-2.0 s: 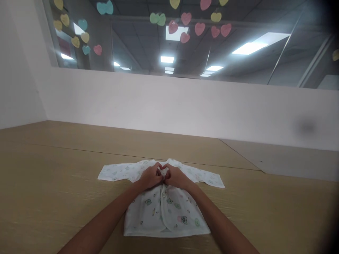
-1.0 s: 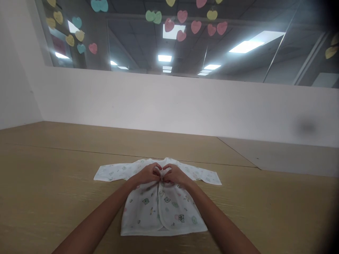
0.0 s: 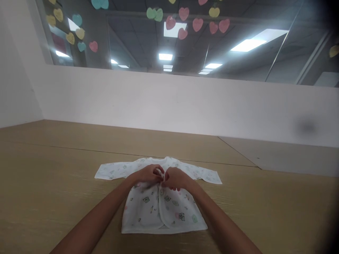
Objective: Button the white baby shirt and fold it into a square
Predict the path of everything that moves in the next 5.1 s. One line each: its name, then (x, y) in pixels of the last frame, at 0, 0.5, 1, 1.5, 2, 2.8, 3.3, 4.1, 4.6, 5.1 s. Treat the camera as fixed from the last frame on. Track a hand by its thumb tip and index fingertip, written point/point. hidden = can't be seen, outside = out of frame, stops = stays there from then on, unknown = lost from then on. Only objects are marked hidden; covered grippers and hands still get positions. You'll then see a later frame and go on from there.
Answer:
left hand: (163, 179)/(164, 175) (159, 193)/(163, 182) (159, 191)/(161, 176) (161, 161)/(158, 160) (158, 164)/(156, 162) (157, 168)/(161, 164) (158, 165)/(159, 162) (158, 165)/(157, 160) (151, 173)/(155, 177) (159, 176)/(161, 178)
right hand: (166, 186)/(169, 188) (165, 196)/(165, 196) (164, 194)/(164, 195) (164, 175)/(167, 176) (161, 175)/(162, 176) (163, 165)/(162, 166) (162, 166)/(160, 168) (162, 169)/(160, 169) (159, 172)/(161, 176) (165, 176)/(162, 178)

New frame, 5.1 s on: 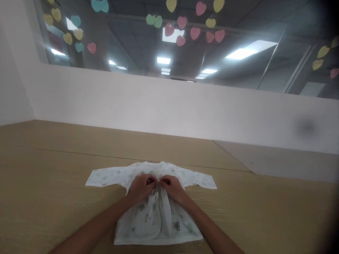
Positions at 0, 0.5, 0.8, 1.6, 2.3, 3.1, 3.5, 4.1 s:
left hand: (155, 182)/(157, 183) (156, 179)/(156, 178) (155, 182)/(156, 176) (150, 186)/(153, 187) (156, 196)/(158, 198) (158, 194)/(156, 197) (157, 197)/(155, 197) (130, 165)/(128, 167)
right hand: (161, 181)/(159, 183) (161, 184)/(157, 184) (160, 185)/(158, 185) (160, 197)/(161, 200) (166, 197)/(164, 200) (162, 199)/(161, 202) (163, 200)/(162, 201) (191, 173)/(187, 172)

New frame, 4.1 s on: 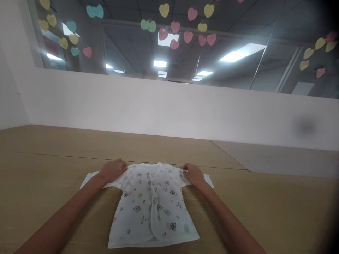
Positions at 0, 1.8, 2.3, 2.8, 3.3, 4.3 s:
white patterned baby shirt: (153, 200) (159, 179) (154, 178) (165, 181) (160, 179) (157, 184)
left hand: (126, 166)/(125, 169) (106, 168)/(105, 163) (106, 165)/(105, 162) (167, 174)/(170, 168) (127, 184)/(136, 184) (135, 170)/(136, 169)
right hand: (188, 172)/(184, 171) (204, 166)/(204, 161) (151, 174)/(152, 167) (175, 148)/(175, 147) (193, 190)/(185, 191) (177, 174)/(179, 176)

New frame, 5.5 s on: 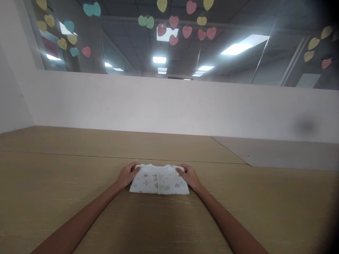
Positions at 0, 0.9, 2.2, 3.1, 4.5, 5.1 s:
white patterned baby shirt: (159, 180) (159, 179) (159, 180) (160, 179) (155, 204) (160, 201)
left hand: (140, 167)/(141, 166) (141, 167)/(141, 165) (141, 170)/(141, 168) (142, 168)/(140, 168) (110, 166)/(113, 160) (151, 170)/(150, 175)
right hand: (178, 168)/(177, 169) (178, 168)/(176, 169) (178, 168)/(176, 169) (178, 166)/(179, 169) (196, 169)/(196, 166) (172, 163)/(169, 165)

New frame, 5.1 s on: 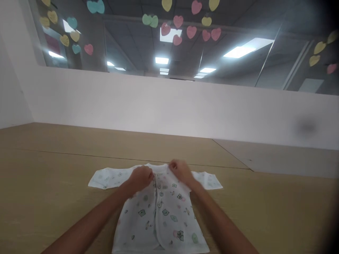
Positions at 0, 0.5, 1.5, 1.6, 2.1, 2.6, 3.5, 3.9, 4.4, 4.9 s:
left hand: (150, 173)/(149, 178) (155, 175)/(155, 176) (157, 174)/(158, 175) (157, 174)/(158, 176) (154, 185)/(156, 178) (154, 187)/(156, 180) (158, 186)/(156, 180) (159, 184)/(155, 179) (156, 200)/(156, 187) (155, 202)/(157, 188)
right hand: (172, 166)/(169, 168) (162, 175)/(159, 175) (161, 174)/(157, 169) (162, 173)/(158, 169) (164, 174)/(160, 173) (164, 188)/(158, 185) (162, 188)/(159, 184) (162, 186)/(158, 180) (161, 206)/(165, 209) (163, 206)/(165, 210)

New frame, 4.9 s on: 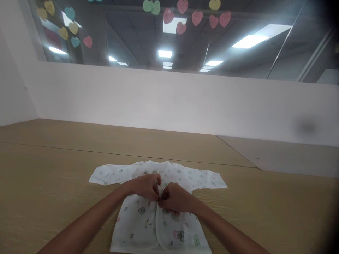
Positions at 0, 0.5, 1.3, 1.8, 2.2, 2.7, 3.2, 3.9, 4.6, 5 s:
left hand: (156, 201)/(159, 186) (159, 201)/(159, 186) (156, 167)/(157, 166) (158, 171)/(160, 169) (158, 171)/(160, 172) (157, 170)/(159, 170) (158, 172)/(159, 168) (157, 171)/(158, 168) (157, 181)/(160, 180) (158, 184)/(162, 184)
right hand: (164, 204)/(166, 209) (165, 206)/(165, 210) (158, 173)/(161, 175) (167, 170)/(168, 172) (163, 170)/(166, 175) (164, 170)/(162, 174) (162, 174)/(160, 175) (161, 171)/(162, 171) (161, 180)/(163, 183) (165, 182)/(163, 185)

